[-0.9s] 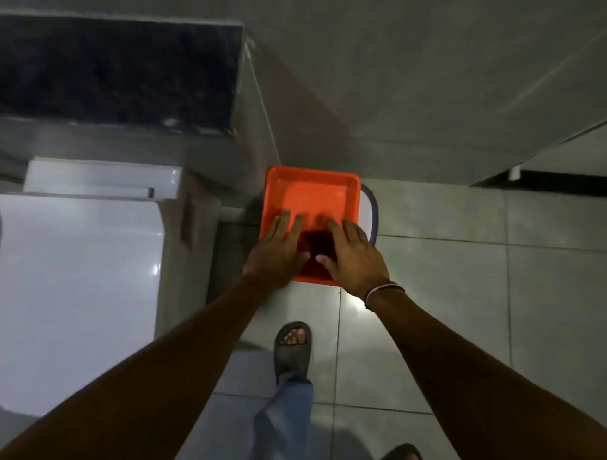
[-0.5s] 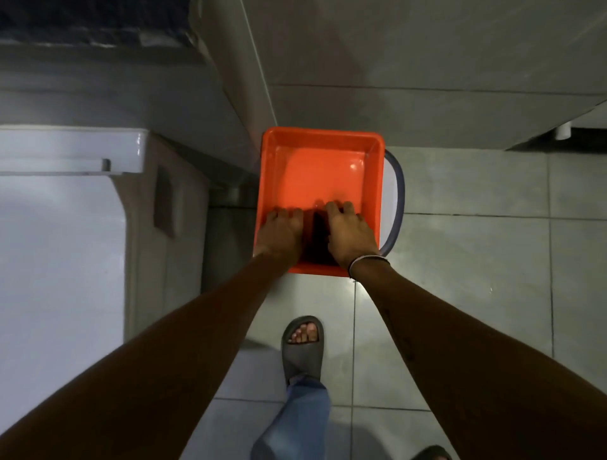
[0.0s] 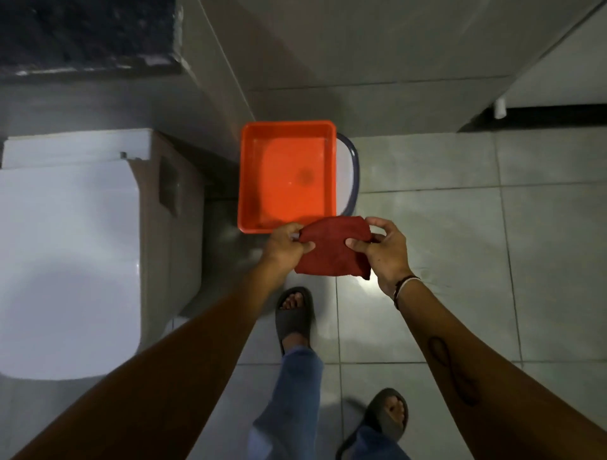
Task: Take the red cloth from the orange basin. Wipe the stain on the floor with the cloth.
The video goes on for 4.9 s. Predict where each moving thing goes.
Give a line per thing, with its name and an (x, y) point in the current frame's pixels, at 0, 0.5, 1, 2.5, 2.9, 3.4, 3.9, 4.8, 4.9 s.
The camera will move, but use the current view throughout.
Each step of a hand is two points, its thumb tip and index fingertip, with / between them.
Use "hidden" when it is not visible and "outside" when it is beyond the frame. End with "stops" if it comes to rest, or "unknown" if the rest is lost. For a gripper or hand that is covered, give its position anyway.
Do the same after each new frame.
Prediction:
red cloth: (333, 247) (389, 371) (402, 336) (434, 327) (427, 330) (416, 315) (415, 302) (388, 285) (390, 328)
left hand: (316, 252)/(313, 238) (375, 366)/(371, 353) (376, 336)/(377, 318) (372, 340)/(372, 300) (373, 340)/(368, 291) (374, 326)/(359, 275) (371, 325)/(359, 276) (364, 325)/(359, 277) (361, 326)/(358, 278)
right hand: (349, 249)/(369, 228) (405, 367)/(415, 354) (404, 341)/(418, 329) (419, 320)/(439, 311) (411, 329)/(428, 314) (405, 312)/(418, 295) (399, 309)/(405, 287) (374, 299)/(379, 280) (376, 336)/(380, 314)

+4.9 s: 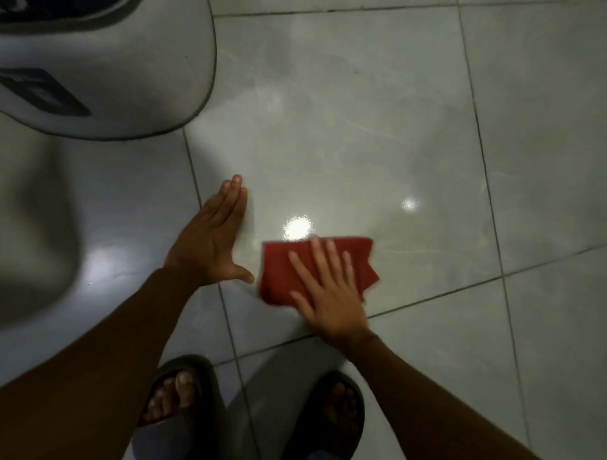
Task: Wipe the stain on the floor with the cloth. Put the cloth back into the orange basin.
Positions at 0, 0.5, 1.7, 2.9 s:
red cloth: (317, 272) (343, 215) (387, 141) (314, 177)
left hand: (261, 280)/(240, 189) (310, 242)/(285, 153) (312, 222)/(282, 137) (291, 163)/(286, 160)
right hand: (294, 291)/(295, 251) (329, 236)/(334, 198) (368, 138)/(383, 108) (317, 173)/(321, 164)

